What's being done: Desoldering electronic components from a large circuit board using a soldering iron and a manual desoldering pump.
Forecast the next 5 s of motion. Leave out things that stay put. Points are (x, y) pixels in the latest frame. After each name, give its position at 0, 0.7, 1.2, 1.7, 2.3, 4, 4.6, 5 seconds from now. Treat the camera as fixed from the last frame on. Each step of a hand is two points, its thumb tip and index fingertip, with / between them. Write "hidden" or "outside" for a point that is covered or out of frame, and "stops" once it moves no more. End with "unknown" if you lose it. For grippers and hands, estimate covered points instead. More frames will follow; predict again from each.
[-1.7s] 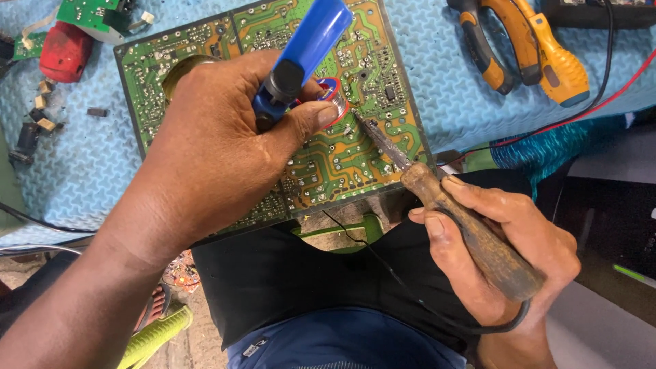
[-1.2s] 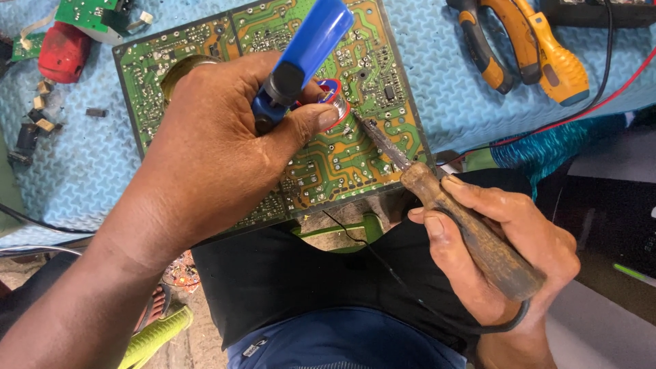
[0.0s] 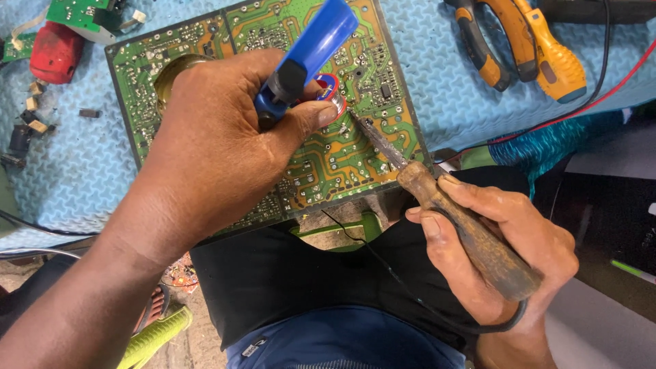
wooden-handled soldering iron: (439, 202) (435, 203) (426, 204) (423, 204) (426, 203) (434, 195) (436, 196) (440, 196)
blue desoldering pump: (288, 80) (141, 71) (28, 109) (68, 104) (73, 113) hidden (78, 117) (77, 116)
red and blue solder wire spool: (328, 97) (249, 58) (72, 84) hidden hidden hidden hidden hidden
left hand: (330, 107)/(314, 109) (195, 81)/(172, 74) (69, 91)/(41, 72) (79, 90)/(67, 92) (84, 96)/(74, 89) unknown
right hand: (430, 221)/(454, 189) (426, 222)/(449, 193) (415, 222)/(442, 196) (412, 225)/(441, 198) (417, 221)/(446, 197) (428, 211)/(456, 187) (431, 212)/(458, 187) (434, 213)/(461, 186)

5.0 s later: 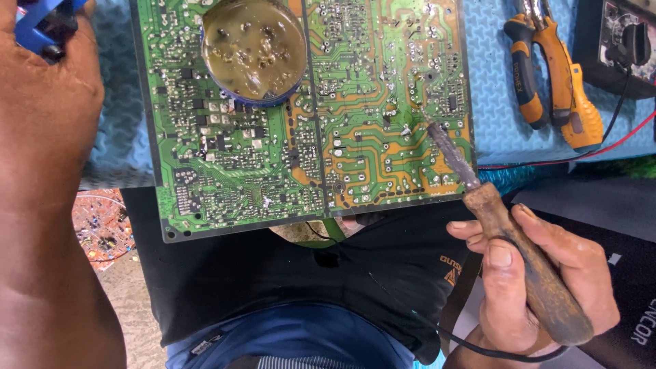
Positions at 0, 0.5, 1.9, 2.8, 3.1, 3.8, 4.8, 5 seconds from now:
wooden-handled soldering iron: (500, 224) (494, 222) (491, 233) (500, 243) (497, 241) (528, 255) (493, 233) (499, 233)
blue desoldering pump: (44, 28) hidden (210, 34) outside outside (582, 28) hidden hidden
right hand: (497, 241)/(521, 219) (492, 238)/(515, 216) (481, 248)/(508, 224) (484, 253)/(512, 228) (479, 252)/(510, 228) (509, 265)/(541, 240) (483, 249)/(510, 227) (489, 246)/(511, 225)

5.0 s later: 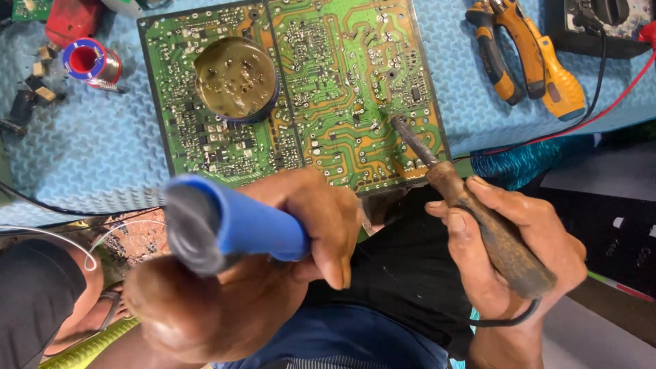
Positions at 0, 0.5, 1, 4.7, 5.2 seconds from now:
blue desoldering pump: (251, 228) (321, 210) (382, 15) hidden hidden

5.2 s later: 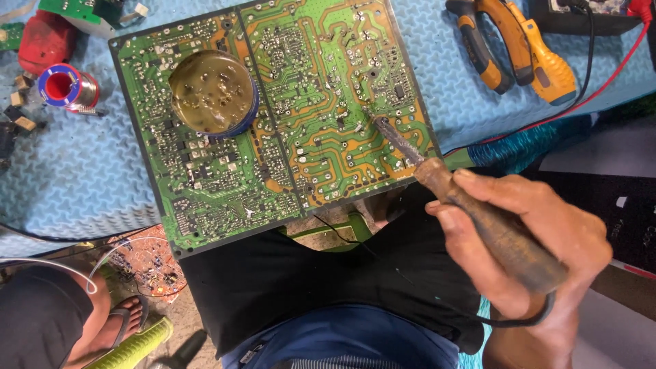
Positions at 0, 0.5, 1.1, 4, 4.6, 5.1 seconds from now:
wooden-handled soldering iron: (459, 200) (459, 202) (456, 204) (449, 199) (459, 188) (476, 176)
blue desoldering pump: hidden (252, 312) (227, 256) (54, 262) (279, 316) (288, 295)
right hand: (447, 208)/(465, 180) (443, 211)/(463, 183) (438, 215)/(459, 191) (440, 214)/(461, 192) (455, 206)/(472, 174) (466, 190)/(481, 158)

